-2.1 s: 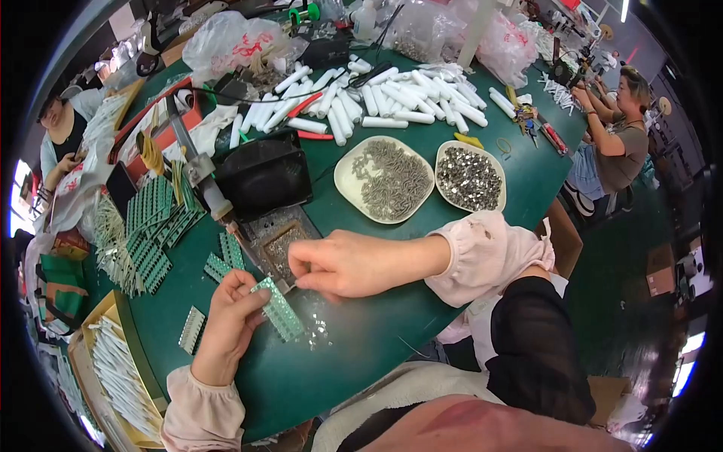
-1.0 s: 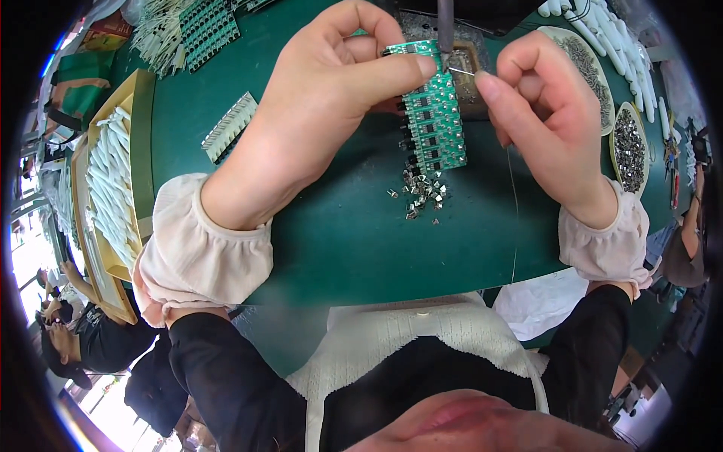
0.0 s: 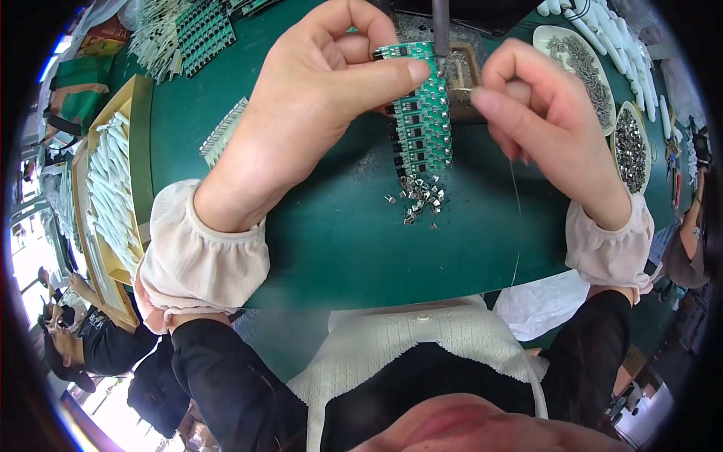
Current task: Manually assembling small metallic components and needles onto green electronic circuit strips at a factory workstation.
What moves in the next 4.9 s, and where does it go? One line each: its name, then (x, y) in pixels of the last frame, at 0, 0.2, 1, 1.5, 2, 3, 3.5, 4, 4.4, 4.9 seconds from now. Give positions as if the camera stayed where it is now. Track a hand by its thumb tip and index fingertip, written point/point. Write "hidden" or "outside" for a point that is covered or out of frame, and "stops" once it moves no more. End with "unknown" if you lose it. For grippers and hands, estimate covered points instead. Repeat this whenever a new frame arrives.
green circuit board strip: (420, 111) (419, 130) (385, 128) (382, 130) (402, 111) (423, 156) (426, 156) (427, 161) (422, 134) (435, 128)
thin solder wire: (513, 172) (517, 192) (502, 239) (503, 241) (516, 221) (499, 186) (515, 194) (515, 195) (494, 162) (518, 160)
small brass-colored metal block: hidden hidden hidden hidden hidden hidden (459, 127) (461, 120) (454, 99) hidden
left hand: (407, 72)/(376, 47) (412, 90)/(392, 70) (385, 100)/(358, 77) (382, 99)/(356, 81) (405, 74)/(379, 65) (426, 125)/(413, 110) (422, 113)/(408, 100) (430, 125)/(408, 103) (420, 84)/(394, 50) (453, 94)/(414, 45)
right hand: (473, 101)/(496, 104) (474, 145)/(489, 147) (439, 191)/(443, 180) (439, 184)/(441, 172) (469, 167)/(460, 148) (473, 132)/(464, 114) (481, 141)/(472, 111) (478, 136)/(466, 107) (498, 114)/(493, 85) (503, 97)/(507, 84)

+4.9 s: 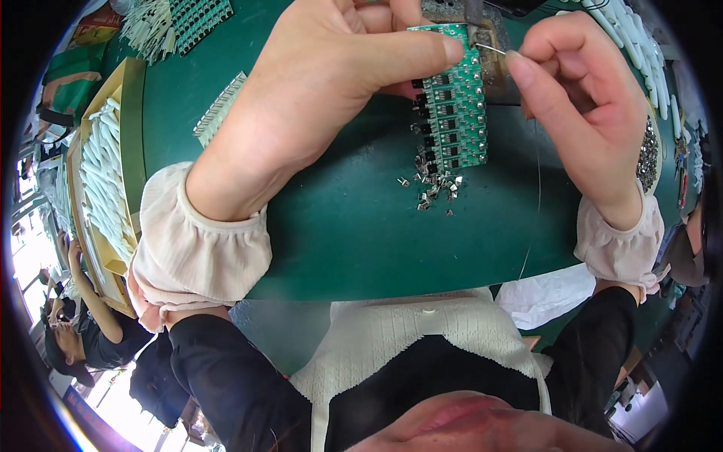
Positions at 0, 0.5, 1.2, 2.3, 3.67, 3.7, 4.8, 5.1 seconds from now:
green circuit board strip: (452, 99) (451, 99) (434, 107) (440, 113) (440, 139) (440, 138) (437, 148) (438, 147)
thin solder wire: (537, 141) (529, 143) (529, 186) (530, 230) (524, 166) (526, 166) (533, 180) (529, 167)
left hand: (472, 63)/(428, 5) (438, 44)/(400, 10) (416, 92)/(384, 45) (421, 99)/(391, 47) (435, 93)/(409, 69) (436, 92)/(409, 68) (435, 105)/(417, 70) (445, 103)/(432, 56)
right hand: (521, 73)/(526, 59) (498, 68)/(517, 61) (497, 139)/(504, 130) (477, 177)/(470, 155) (492, 106)/(491, 88) (492, 106)/(492, 88) (495, 119)/(484, 85) (488, 109)/(482, 76)

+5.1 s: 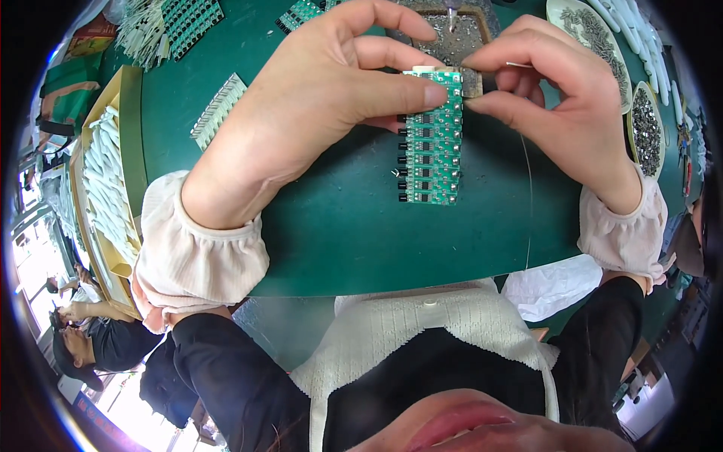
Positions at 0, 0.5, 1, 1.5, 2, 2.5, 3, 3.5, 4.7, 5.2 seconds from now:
green circuit board strip: (432, 137) (430, 111) (437, 104) (440, 109) (437, 148) (399, 194) (397, 189) (424, 211) (432, 236) (435, 193)
thin solder wire: (526, 154) (529, 146) (524, 133) (525, 144) (526, 157) hidden hidden hidden (600, 137) (607, 116)
small brass-colored metal block: (472, 82) (465, 62) (473, 68) (482, 75) (480, 92) (445, 165) (472, 152) (495, 141) (502, 145) (502, 145)
left hand: (437, 91)/(422, 45) (423, 71)/(402, 26) (429, 53)/(401, 9) (427, 57)/(398, 12) (428, 113)/(417, 55) (390, 168)/(362, 124) (380, 178)/(360, 172) (401, 212)/(435, 197) (407, 219)/(436, 201) (405, 197)/(444, 156)
right hand: (481, 97)/(473, 62) (478, 69)/(494, 63) (486, 57)/(506, 48) (480, 61)/(500, 48) (492, 65)/(491, 52) (453, 170)/(446, 148) (465, 195)/(463, 180) (485, 134)/(493, 135) (559, 20)/(565, 17) (576, 38)/(581, 32)

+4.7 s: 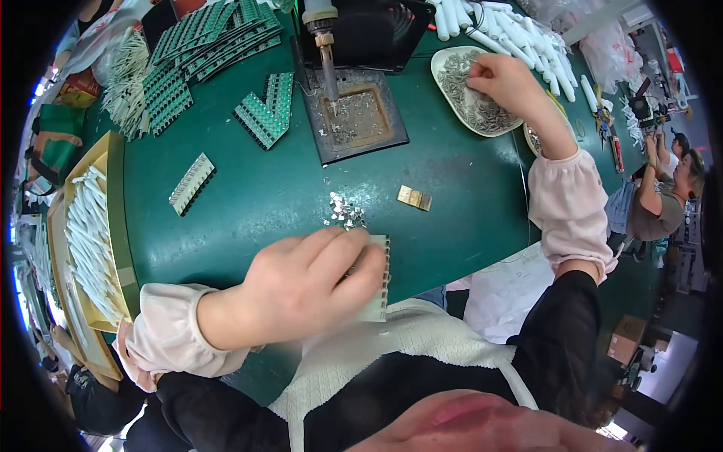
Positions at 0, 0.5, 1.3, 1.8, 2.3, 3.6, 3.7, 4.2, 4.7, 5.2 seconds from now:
green circuit board strip: (371, 278) (369, 246) (357, 241) (365, 252) (371, 252) (369, 237) (369, 238) (343, 168) (308, 114) (306, 109)
thin solder wire: (521, 169) (521, 150) (506, 160) (504, 168) (444, 189) (433, 245) (435, 246) (463, 186) (448, 178) (435, 176)
left hand: (351, 269)/(368, 250) (347, 253)/(371, 217) (330, 240)/(360, 212) (350, 246)/(374, 224) (351, 237)/(366, 222) (343, 211)/(344, 194) (339, 209)/(345, 193) (353, 196)/(355, 182) (310, 114)/(326, 112) (302, 107)/(325, 104)
right hand: (471, 79)/(476, 74) (485, 92)/(489, 84) (477, 99)/(476, 97) (466, 78)/(470, 75) (421, 155)/(417, 142) (388, 194)/(401, 176) (386, 197)/(396, 174) (405, 150)/(409, 140) (397, 127)/(406, 120) (394, 109)/(400, 99)

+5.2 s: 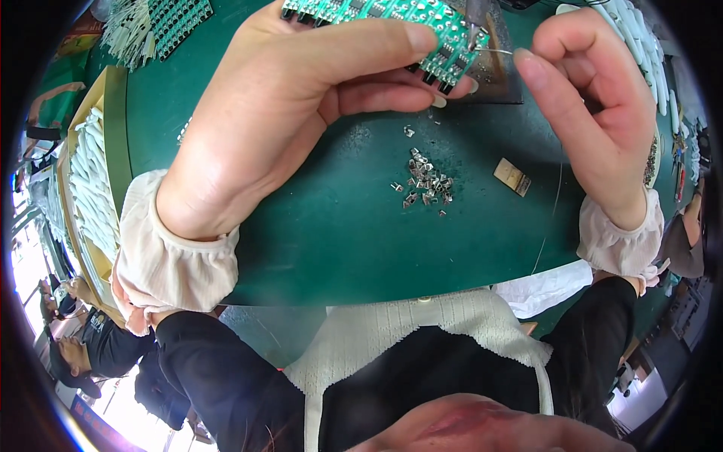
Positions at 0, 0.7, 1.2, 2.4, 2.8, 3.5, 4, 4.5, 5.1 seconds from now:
green circuit board strip: (390, 23) (396, 37) (413, 153) (433, 227) (468, 223) (468, 228) (462, 211) (398, 38) (417, 37)
thin solder wire: (560, 175) (579, 143) (608, 145) (607, 149) (595, 176) (525, 243) (552, 175) (551, 160) (551, 156)
left hand: (389, 18)/(418, 21) (406, 43)/(422, 40) (431, 187)/(429, 171) (437, 231)/(458, 193) (432, 208)/(461, 184) (428, 204)/(452, 179) (434, 194)/(455, 173) (368, 36)/(395, 30) (404, 20)/(431, 22)
right hand: (529, 62)/(536, 50) (580, 47)/(587, 54) (603, 62)/(601, 56) (594, 73)/(593, 68) (556, 76)/(563, 72) (504, 179)/(502, 158) (506, 93)/(515, 86) (523, 76)/(534, 63) (515, 67)/(528, 58)

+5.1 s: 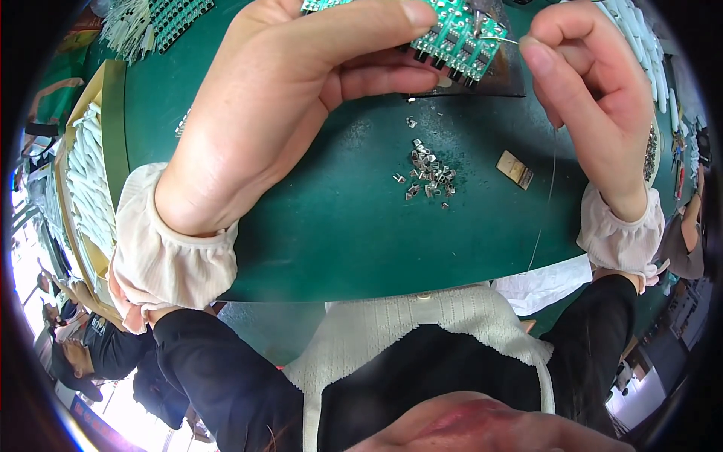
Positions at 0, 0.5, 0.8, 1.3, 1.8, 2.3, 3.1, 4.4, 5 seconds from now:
green circuit board strip: (424, 27) (413, 70) (425, 144) (437, 193) (462, 208) (466, 209) (481, 199) (421, 53) (426, 32)
thin solder wire: (555, 149) (603, 153) (609, 155) (606, 159) (606, 159) (605, 162) (558, 224) (572, 157) (568, 155)
left hand: (411, 10)/(437, 14) (418, 78)/(427, 67) (427, 172)/(432, 157) (427, 196)/(444, 186) (435, 208)/(463, 181) (435, 208)/(464, 187) (439, 197)/(477, 167) (428, 64)/(435, 42) (369, 17)/(401, 8)
right hand: (520, 61)/(532, 52) (599, 62)/(606, 48) (599, 94)/(599, 85) (599, 101)/(599, 96) (599, 90)/(603, 87) (597, 79)/(603, 79) (520, 175)/(515, 161) (495, 100)/(500, 102) (485, 68)/(491, 68)

